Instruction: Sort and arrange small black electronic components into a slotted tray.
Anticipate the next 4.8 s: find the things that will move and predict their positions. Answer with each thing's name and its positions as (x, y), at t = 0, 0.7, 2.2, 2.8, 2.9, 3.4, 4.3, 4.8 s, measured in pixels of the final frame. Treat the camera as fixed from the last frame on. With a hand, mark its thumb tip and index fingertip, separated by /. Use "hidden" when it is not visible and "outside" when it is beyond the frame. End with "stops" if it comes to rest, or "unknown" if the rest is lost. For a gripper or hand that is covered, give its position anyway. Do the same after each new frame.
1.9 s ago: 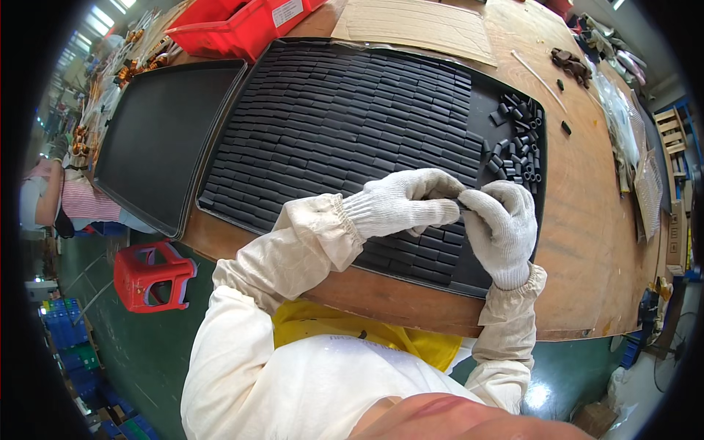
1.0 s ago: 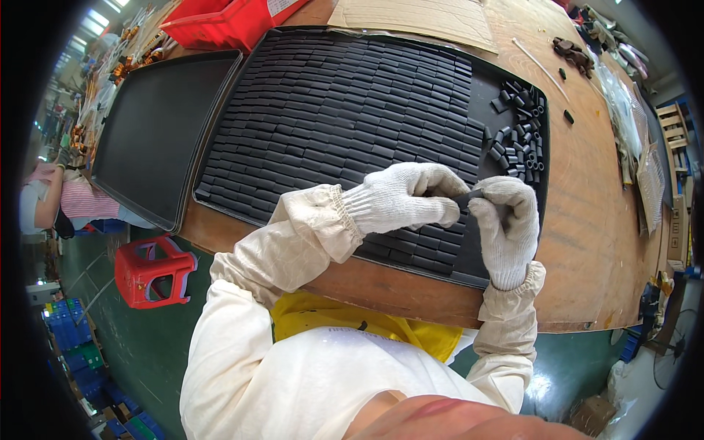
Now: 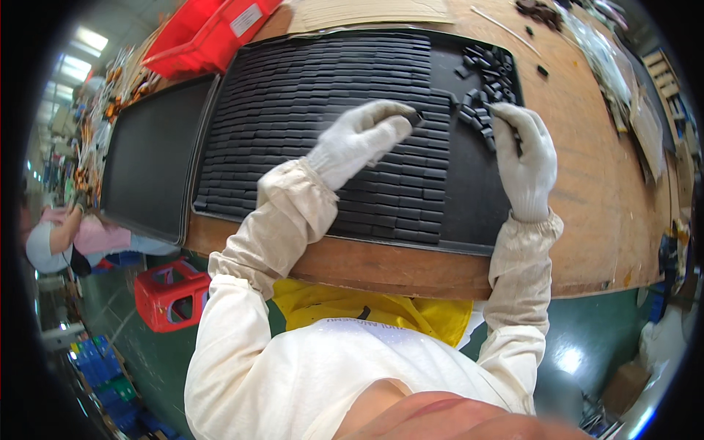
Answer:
small black tubular component: hidden hidden (466, 126) (478, 137) (470, 133) (460, 138) (440, 72) hidden
left hand: (406, 125)/(413, 118) (442, 77)/(439, 72) (461, 129)/(456, 119) (474, 148)/(477, 134) (467, 144)/(469, 131) (450, 139)/(453, 133) (437, 77)/(438, 64) (429, 94)/(449, 70)
right hand: (495, 122)/(499, 111) (496, 120)/(500, 114) (492, 136)/(487, 122) (485, 145)/(485, 133) (478, 140)/(481, 129) (471, 136)/(484, 129) (503, 125)/(500, 121) (520, 116)/(523, 113)

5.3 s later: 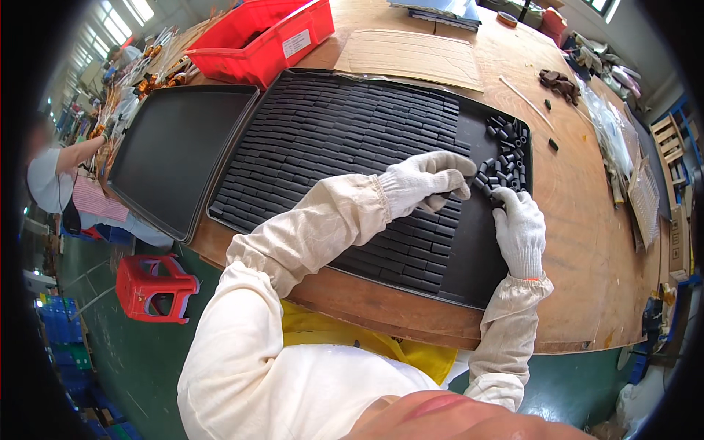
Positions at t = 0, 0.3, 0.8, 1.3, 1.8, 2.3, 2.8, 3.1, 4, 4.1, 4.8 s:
left hand: (461, 178)/(472, 171) (460, 189)/(479, 174) (460, 180)/(470, 178) (460, 188)/(468, 179) (460, 186)/(468, 186) (464, 195)/(470, 198) (464, 199)/(469, 198) (463, 196)/(467, 196) (461, 201)/(467, 197) (462, 198)/(467, 195) (455, 134)/(460, 128)
right hand: (500, 211)/(502, 198) (502, 209)/(503, 194) (496, 209)/(501, 199) (495, 211)/(503, 202) (473, 209)/(473, 194) (479, 205)/(480, 193) (478, 206)/(478, 189) (483, 204)/(491, 188) (473, 208)/(480, 199) (473, 207)/(479, 198) (458, 217)/(463, 211)

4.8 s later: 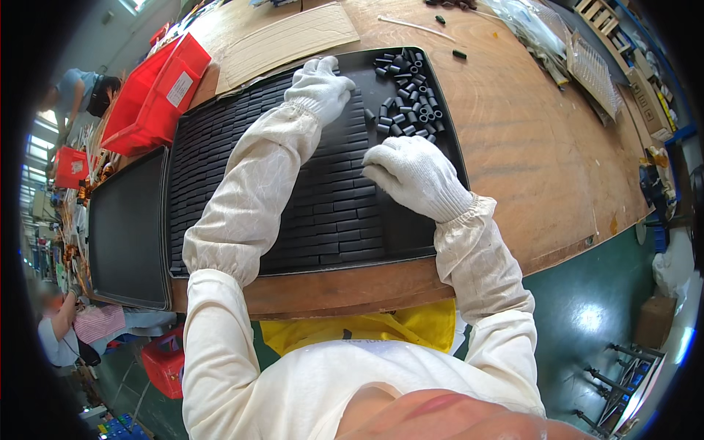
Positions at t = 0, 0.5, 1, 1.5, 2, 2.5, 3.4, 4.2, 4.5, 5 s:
small black tubular component: hidden hidden hidden hidden hidden hidden hidden hidden (407, 39) (362, 141)
left hand: (345, 95)/(349, 86) (373, 120)/(370, 106) (390, 109)/(400, 94) (388, 127)/(398, 110) (399, 148)/(414, 129) (369, 109)/(373, 98) (398, 127)/(407, 124) (404, 64)/(412, 55) (402, 44)/(401, 34) (340, 126)/(361, 131)
right hand: (372, 174)/(374, 165) (367, 176)/(376, 169) (369, 174)/(377, 168) (403, 123)/(410, 119) (429, 109)/(431, 96) (404, 147)/(402, 129) (422, 119)/(419, 102) (391, 160)/(388, 143) (388, 160)/(387, 145) (383, 144)/(387, 126)

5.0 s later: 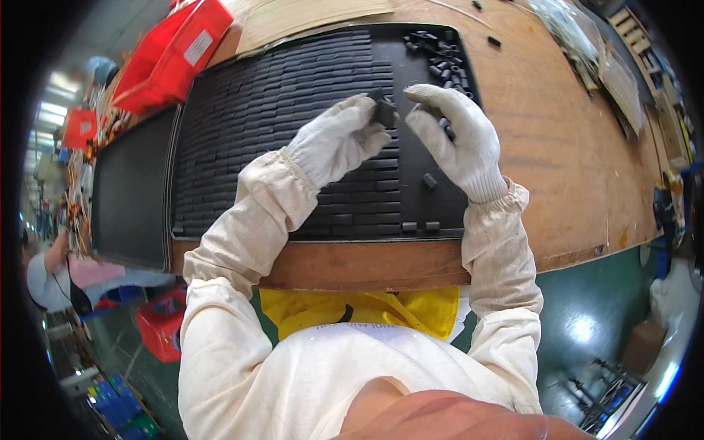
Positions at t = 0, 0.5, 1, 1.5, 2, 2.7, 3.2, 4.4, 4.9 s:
small black tubular component: (384, 112) (362, 135) (389, 132) (384, 117) (385, 126) (395, 140) (393, 144) (415, 203) (401, 227)
short black tube: (430, 180) (430, 180) (430, 180) (421, 185) (414, 189) (408, 131) hidden hidden hidden
left hand: (363, 94)/(384, 102) (349, 104)/(384, 125) (388, 139)/(404, 139) (372, 122)/(389, 118) (376, 130)/(391, 124) (389, 144)/(398, 139) (390, 148)/(399, 142) (416, 204)/(422, 192) (394, 160)/(411, 142)
right hand: (408, 118)/(414, 99) (400, 141)/(390, 126) (411, 133)/(401, 121) (412, 200)/(415, 181) (416, 194)/(417, 180) (418, 141)/(419, 121) (409, 154)/(402, 135) (429, 218)/(421, 196) (472, 214)/(459, 203)

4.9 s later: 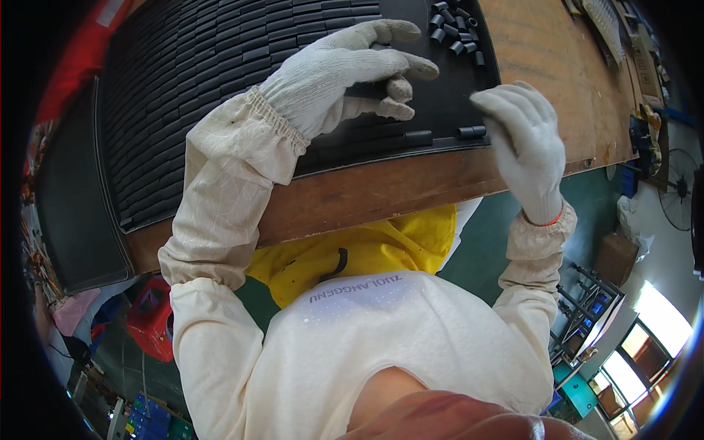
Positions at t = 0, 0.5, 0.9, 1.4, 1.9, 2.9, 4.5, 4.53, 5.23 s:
small black tubular component: hidden hidden (431, 74) (438, 86) (439, 91) (417, 124) stops
left hand: (398, 56)/(410, 38) (414, 53)/(430, 59) (419, 57)/(436, 66) (437, 94)/(433, 75) (431, 99)/(430, 86) (407, 39)/(416, 45) (435, 94)/(441, 76) (436, 94)/(440, 76) (428, 85)/(436, 73)
right hand: (486, 122)/(475, 109) (474, 145)/(476, 129) (471, 112)/(469, 89) (452, 94)/(456, 70) (452, 87)/(457, 73) (443, 122)/(430, 109) (457, 99)/(445, 77) (457, 98)/(446, 77) (458, 79)/(461, 55)

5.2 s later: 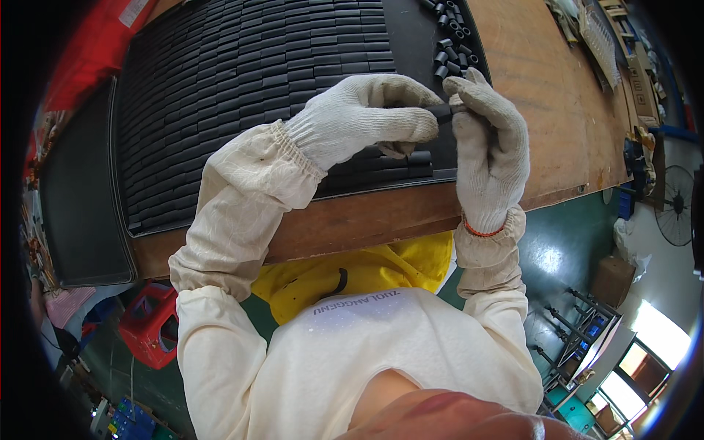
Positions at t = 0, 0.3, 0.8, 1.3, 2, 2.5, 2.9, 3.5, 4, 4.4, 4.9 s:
small black tubular component: (439, 111) (437, 114) (419, 146) stops
small black tubular component: hidden hidden (401, 85) (428, 92) (435, 115) (435, 113) (435, 124) (414, 134) stops
short black tube: hidden hidden (478, 95) (478, 95) (452, 113) hidden hidden hidden hidden hidden hidden
left hand: (431, 122)/(438, 109) (432, 127)/(436, 110) (403, 94)/(423, 63) (416, 90)/(434, 87) (425, 119)/(430, 103) (431, 122)/(433, 110) (431, 135)/(432, 117) (421, 95)/(425, 89) (410, 74)/(413, 66) outside outside
right hand: (457, 117)/(461, 95) (457, 121)/(461, 94) (445, 149)/(430, 138) (482, 104)/(489, 87) (458, 124)/(456, 98) (446, 128)/(455, 107) (440, 132)/(445, 112) (471, 117)/(473, 97) (470, 121)/(474, 107) (466, 127)/(473, 115) (466, 129)/(474, 117)

